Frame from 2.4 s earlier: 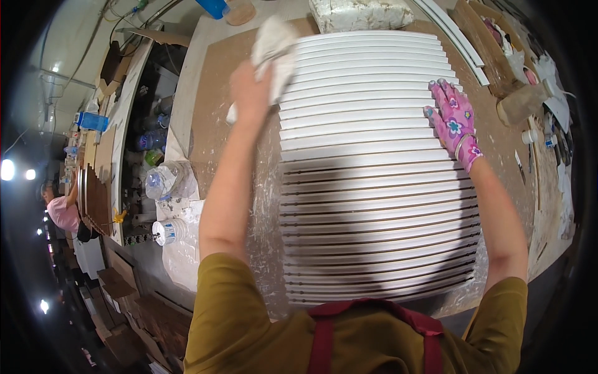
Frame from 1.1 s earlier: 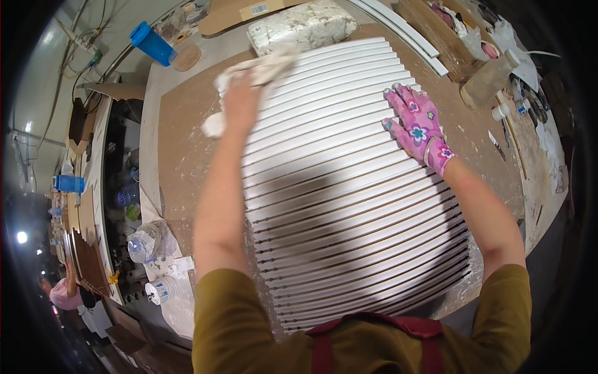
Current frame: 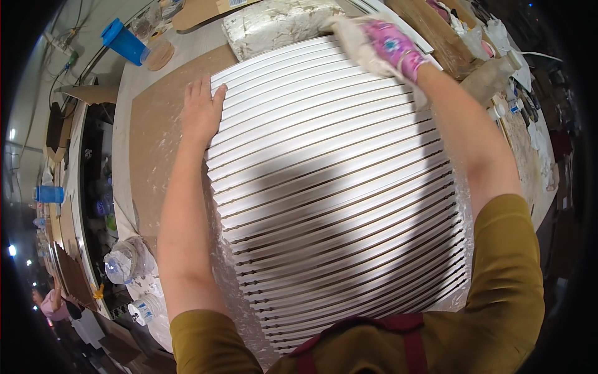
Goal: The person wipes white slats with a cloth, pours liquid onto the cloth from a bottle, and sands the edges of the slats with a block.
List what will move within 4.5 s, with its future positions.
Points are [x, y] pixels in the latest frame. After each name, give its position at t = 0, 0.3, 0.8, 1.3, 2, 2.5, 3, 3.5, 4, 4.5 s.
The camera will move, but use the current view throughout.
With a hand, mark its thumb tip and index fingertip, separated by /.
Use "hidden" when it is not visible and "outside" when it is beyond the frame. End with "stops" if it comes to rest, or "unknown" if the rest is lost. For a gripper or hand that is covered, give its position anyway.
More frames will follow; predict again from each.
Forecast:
off-white cloth: [363, 49] [260, 43] [323, 11] [339, 81] [424, 70] [462, 117] [482, 137] stops
batch of white slats: [332, 182] [332, 182] [332, 182] [332, 182] [332, 182] [332, 182] [339, 200] [344, 216] [325, 203] [329, 199]
right hand: [363, 44]/[366, 32] [307, 49]/[300, 38] [353, 26]/[349, 23] [376, 70]/[368, 59] [431, 76]/[425, 66] [473, 123]/[471, 108] [407, 82]/[403, 56] [353, 92]/[353, 71] [345, 81]/[347, 69] [413, 129]/[425, 119]

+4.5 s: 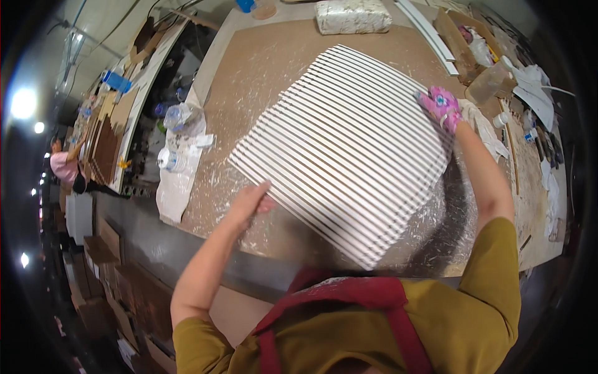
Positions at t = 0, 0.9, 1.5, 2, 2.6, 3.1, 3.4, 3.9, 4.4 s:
batch of white slats: [348, 145] [335, 127] [347, 139] [346, 125] [348, 130] [346, 126] [340, 119] [344, 120] [345, 116]
left hand: [266, 183]/[272, 194] [341, 49]/[327, 40] [376, 67]/[366, 55] [306, 68]/[301, 54] [307, 58]/[298, 44] [311, 44]/[300, 33] [301, 44]/[292, 31] [293, 78]/[285, 59] [277, 81]/[266, 61]
right hand: [416, 97]/[429, 99] [314, 219]/[323, 215] [324, 225]/[307, 242] [322, 202]/[303, 209] [389, 68]/[399, 52] [384, 49]/[394, 38] [395, 53]/[404, 38] [400, 79]/[412, 69] [420, 82]/[432, 72]

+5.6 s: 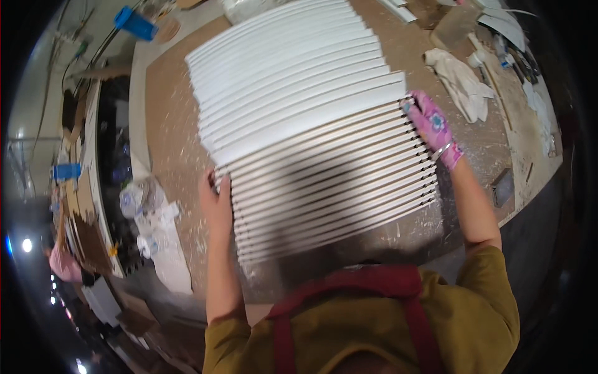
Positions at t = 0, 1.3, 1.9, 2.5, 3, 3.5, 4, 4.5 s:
off-white cloth: [461, 84] [461, 84] [461, 84] [461, 84] [461, 84] [461, 84] [461, 84] [350, 47]
batch of white slats: [308, 122] [320, 134] [321, 133] [320, 133] [320, 133] [314, 128] [321, 142] [321, 142]
left hand: [222, 177]/[214, 171] [254, 228]/[235, 216] [263, 261]/[242, 247] [206, 223]/[203, 205] [186, 164]/[202, 156] [226, 109]/[204, 100] [242, 109]/[222, 86] [246, 171]/[232, 148]
right hand: [405, 104]/[409, 95] [427, 162]/[434, 140] [429, 207]/[444, 182] [442, 158]/[455, 133] [423, 110]/[437, 85] [380, 82]/[396, 56] [414, 49]/[420, 28] [371, 63]/[357, 37]

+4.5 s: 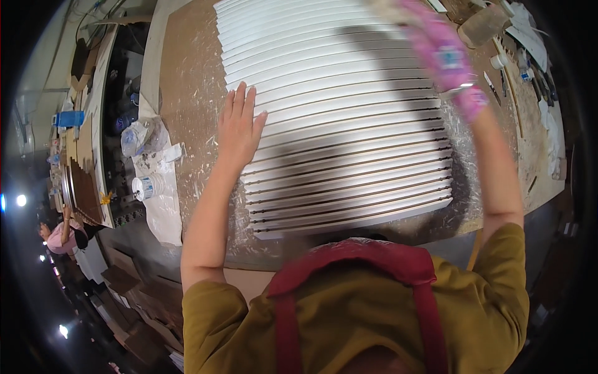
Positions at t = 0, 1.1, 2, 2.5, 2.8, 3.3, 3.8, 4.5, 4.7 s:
off-white cloth: [391, 11] [521, 147] [449, 123] [491, 115] stops
gray sanding block: [511, 195] [511, 195] [511, 195] [508, 198] [506, 202] [495, 198] [362, 133] [349, 119] [312, 126]
left hand: [263, 115]/[252, 91] [300, 113]/[292, 86] [326, 119]/[319, 117] [237, 139]/[231, 134] [235, 136]/[231, 134] [241, 135]/[236, 135] [245, 136]/[241, 142] [249, 136]/[246, 139] [250, 135]/[246, 139]
right hand: [407, 31]/[396, 7] [536, 153]/[535, 140] [438, 102]/[444, 88] [506, 185]/[516, 171] [504, 192]/[515, 174] [495, 208]/[507, 178] [389, 132]/[367, 104] [389, 119]/[366, 94] [353, 118]/[324, 100]

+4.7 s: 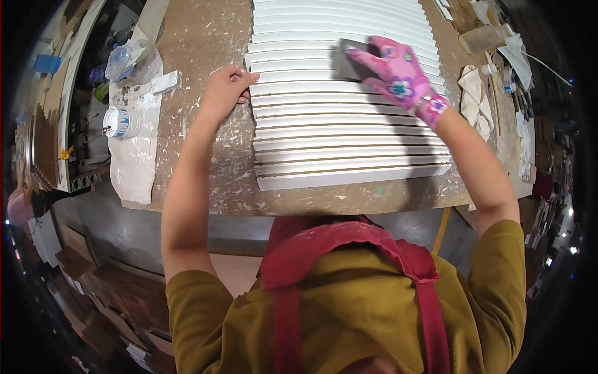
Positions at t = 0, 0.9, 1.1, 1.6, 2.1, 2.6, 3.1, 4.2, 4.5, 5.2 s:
off-white cloth: [476, 101] [476, 101] [476, 101] [476, 101] [476, 101] [476, 101] [461, 97] [480, 99] [468, 76] [466, 114]
gray sanding block: [352, 61] [271, 60] [248, 50] [466, 160] [472, 168] stops
left hand: [258, 77]/[250, 82] [252, 81]/[254, 78] [242, 80]/[246, 76] [317, 87]/[316, 79] [251, 82]/[235, 64] [327, 144]/[330, 97] [423, 107]/[426, 85] [484, 83]/[480, 78] [489, 43]/[488, 49] [482, 38]/[477, 35]
right hand: [370, 75]/[351, 51] [293, 72]/[274, 54] [262, 66]/[252, 39] [466, 170]/[476, 151] [431, 136]/[446, 117] [449, 129]/[462, 111] [478, 96]/[473, 92] [510, 117]/[506, 99] [510, 129]/[510, 121] [477, 131]/[472, 122]

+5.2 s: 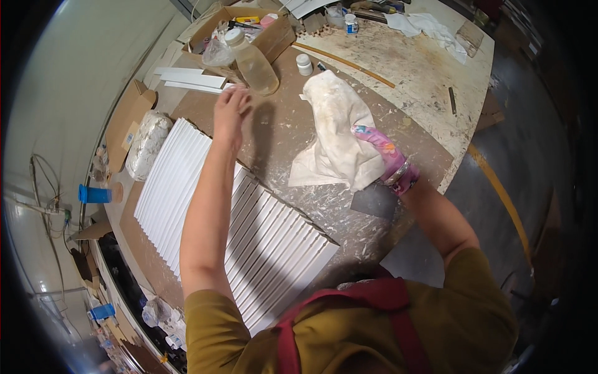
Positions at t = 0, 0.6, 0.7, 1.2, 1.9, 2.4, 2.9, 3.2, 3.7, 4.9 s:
off-white cloth: [336, 136] [345, 145] [345, 149] [350, 142] [328, 164] [319, 165] [351, 125] [374, 131] [235, 258] [301, 181]
translucent bottle with white cap: [254, 65] [253, 64] [254, 62] [289, 121] [250, 154] [252, 161] [251, 76] [260, 102] [260, 102] hidden
left hand: [241, 89]/[242, 86] [267, 62]/[229, 56] [266, 63]/[229, 59] [281, 138]/[279, 103] [245, 162]/[267, 130] [252, 168]/[274, 143] [267, 88]/[234, 75] [221, 148]/[190, 123] [271, 325]/[235, 307] unknown
right hand: [357, 141]/[346, 137] [383, 159]/[369, 153] [378, 167]/[368, 158] [377, 140]/[365, 125] [350, 147]/[328, 144] [340, 150]/[318, 150] [368, 126]/[363, 110] [389, 133]/[383, 113] [247, 269]/[239, 268] [316, 198]/[291, 190]

